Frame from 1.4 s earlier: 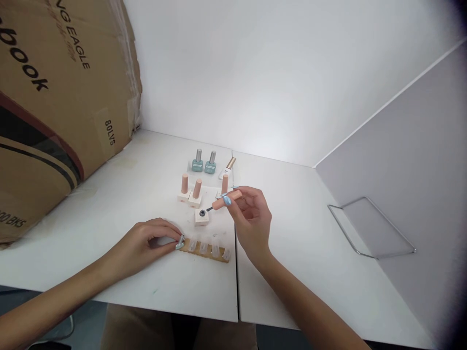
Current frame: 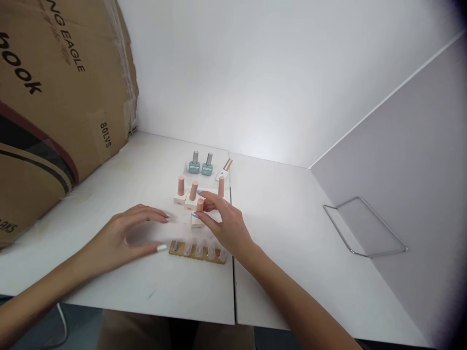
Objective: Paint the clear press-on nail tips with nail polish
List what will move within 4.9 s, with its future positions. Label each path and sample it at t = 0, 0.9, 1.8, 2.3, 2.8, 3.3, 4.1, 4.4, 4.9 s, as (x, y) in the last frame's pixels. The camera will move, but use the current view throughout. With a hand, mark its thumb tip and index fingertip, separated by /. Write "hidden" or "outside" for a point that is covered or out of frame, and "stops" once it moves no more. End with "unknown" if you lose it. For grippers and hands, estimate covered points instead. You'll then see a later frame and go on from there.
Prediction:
white square polish bottle with blue-grey neck: (197, 221) (218, 212) (218, 208) hidden hidden hidden hidden (217, 208) (217, 208)
pink brush cap with blue-grey polish: (200, 206) (219, 197) (222, 194) (218, 193) stops
white square polish bottle with brownish neck: (180, 198) (175, 207) (201, 212) (196, 212) (192, 211) (193, 209) (194, 209) (198, 211) (201, 209)
pink brush cap with brownish polish: (181, 186) (175, 195) (203, 200) (205, 210) (204, 208) (210, 205) (213, 203) (217, 203) (226, 197)
left hand: (162, 241)/(166, 224) (175, 208)/(173, 205) (198, 215)/(201, 212) (197, 217)/(204, 207) (196, 217)/(200, 198) (196, 215)/(198, 197) (197, 217)/(196, 197) (199, 218)/(198, 199) (200, 218)/(198, 199)
right hand: (198, 210)/(193, 200) (219, 201)/(214, 194) (225, 197)/(218, 195) (205, 210)/(206, 212) (211, 208)/(213, 207) (213, 211)/(210, 200) (218, 208)/(222, 189) (215, 202)/(223, 193) (227, 194)/(234, 188)

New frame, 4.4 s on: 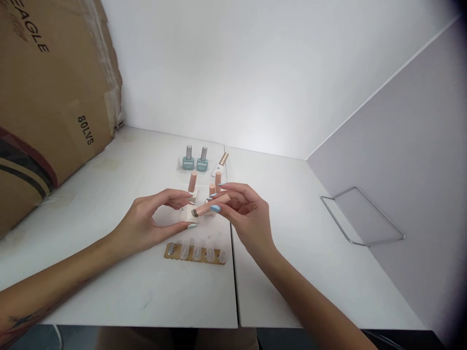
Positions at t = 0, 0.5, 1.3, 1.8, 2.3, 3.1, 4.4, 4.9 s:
white square polish bottle with brownish neck: (190, 214) (193, 211) (193, 209) (194, 211) (191, 213) (186, 207) (189, 201) (179, 190)
pink brush cap with brownish polish: (212, 204) (222, 196) (228, 196) (232, 195) (211, 212) (214, 209) (235, 197) (244, 205)
left hand: (193, 222)/(191, 199) (194, 221)/(191, 199) (193, 219)/(190, 198) (192, 219)/(191, 199) (190, 217)/(191, 202) (186, 213)/(193, 197) (181, 210)/(177, 193) (175, 206)/(161, 187)
right hand: (210, 202)/(219, 191) (224, 193)/(231, 185) (229, 197)/(238, 188) (233, 185)/(247, 192) (205, 211)/(221, 214) (216, 212)/(230, 225) (239, 192)/(257, 202) (251, 204)/(265, 212)

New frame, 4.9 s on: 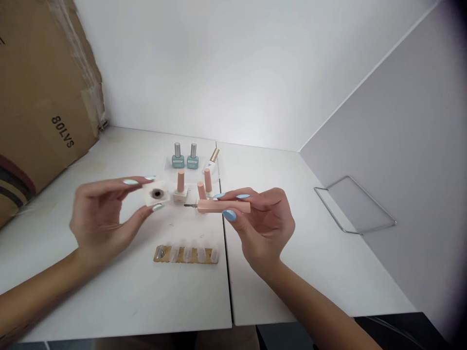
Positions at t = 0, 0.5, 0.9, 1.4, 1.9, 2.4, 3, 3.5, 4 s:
white square polish bottle with brownish neck: (155, 193) (159, 199) (162, 203) (163, 208) (164, 211) (164, 210) (162, 211) stops
pink brush cap with brownish polish: (222, 207) (227, 200) (220, 202) (211, 205) (196, 211) (197, 206) (197, 207) (192, 216) (207, 203)
right hand: (228, 205)/(245, 213) (232, 201)/(250, 204) (221, 202)/(240, 205) (210, 204)/(233, 208) (198, 213)/(218, 220) (197, 203)/(222, 208) (198, 199)/(220, 208) (199, 217)/(214, 235) (208, 199)/(232, 203)

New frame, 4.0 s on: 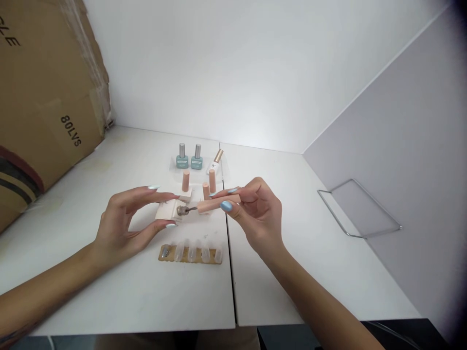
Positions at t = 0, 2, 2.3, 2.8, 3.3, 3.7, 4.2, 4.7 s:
pink brush cap with brownish polish: (217, 203) (222, 215) (220, 217) (216, 222) (221, 209) (218, 205) (226, 199) (232, 195)
right hand: (219, 199)/(242, 203) (217, 219)/(246, 228) (210, 224)/(243, 232) (205, 231)/(233, 250) (219, 205)/(250, 218) (222, 192)/(246, 209) (233, 187)/(253, 206) (239, 190)/(252, 195)

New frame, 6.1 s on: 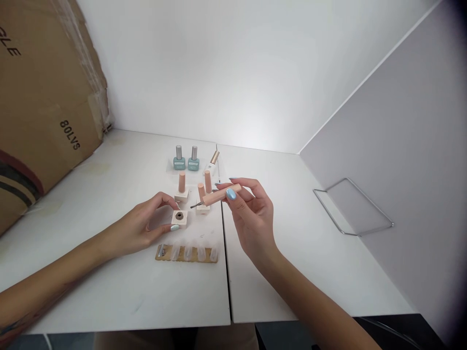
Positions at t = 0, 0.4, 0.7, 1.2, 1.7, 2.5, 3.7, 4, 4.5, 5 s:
pink brush cap with brownish polish: (220, 194) (222, 198) (225, 202) (226, 206) (226, 207) (225, 206) (212, 251) (222, 223) (214, 247) (211, 246)
clear press-on nail tip on a stand: (175, 252) (175, 252) (175, 252) (175, 252) (176, 250) (177, 255) (193, 205) (188, 210) (187, 214) (185, 215)
left hand: (172, 222)/(174, 211) (153, 228)/(155, 216) (147, 303)/(157, 303) (174, 314)/(184, 283) (194, 309)/(184, 268) (184, 311)/(180, 271) (186, 206)/(166, 217) (182, 207)/(161, 216) (186, 209)/(159, 216) (186, 211)/(153, 214)
right hand: (228, 188)/(233, 184) (229, 192)/(235, 188) (232, 196)/(237, 190) (235, 198)/(239, 194) (234, 198)/(239, 194) (234, 196)/(238, 193) (203, 240)/(209, 244) (207, 221)/(211, 231) (200, 236)/(208, 241) (197, 237)/(203, 243)

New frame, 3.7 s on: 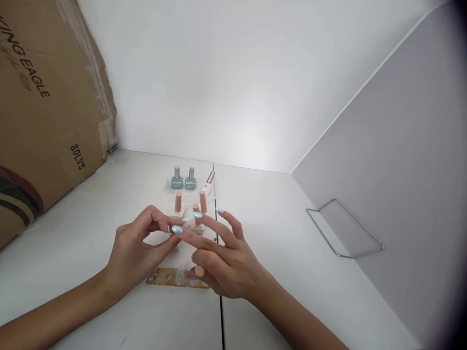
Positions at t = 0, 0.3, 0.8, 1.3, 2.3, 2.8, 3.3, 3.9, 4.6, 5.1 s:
pink brush cap with brownish polish: (199, 271) (210, 245) (202, 268) (199, 267) (214, 233) (220, 221) (206, 225) (215, 219) (210, 228) (210, 229)
clear press-on nail tip on a stand: (188, 225) (182, 229) (181, 233) (179, 234) (168, 229) (184, 237) (188, 240) (189, 242) stops
left hand: (179, 228)/(160, 238) (176, 229)/(156, 237) (178, 230)/(154, 237) (178, 232)/(149, 235) (166, 229)/(144, 236) (177, 235)/(159, 235) (177, 238)/(166, 239) (179, 238)/(166, 240) stops
right hand: (192, 261)/(198, 265) (197, 243)/(200, 252) (189, 257)/(197, 262) (187, 258)/(192, 263) (214, 206)/(207, 226) (232, 208)/(221, 204) (209, 220)/(210, 217) (216, 215)/(218, 214) (212, 224)/(214, 219) (211, 225)/(213, 221)

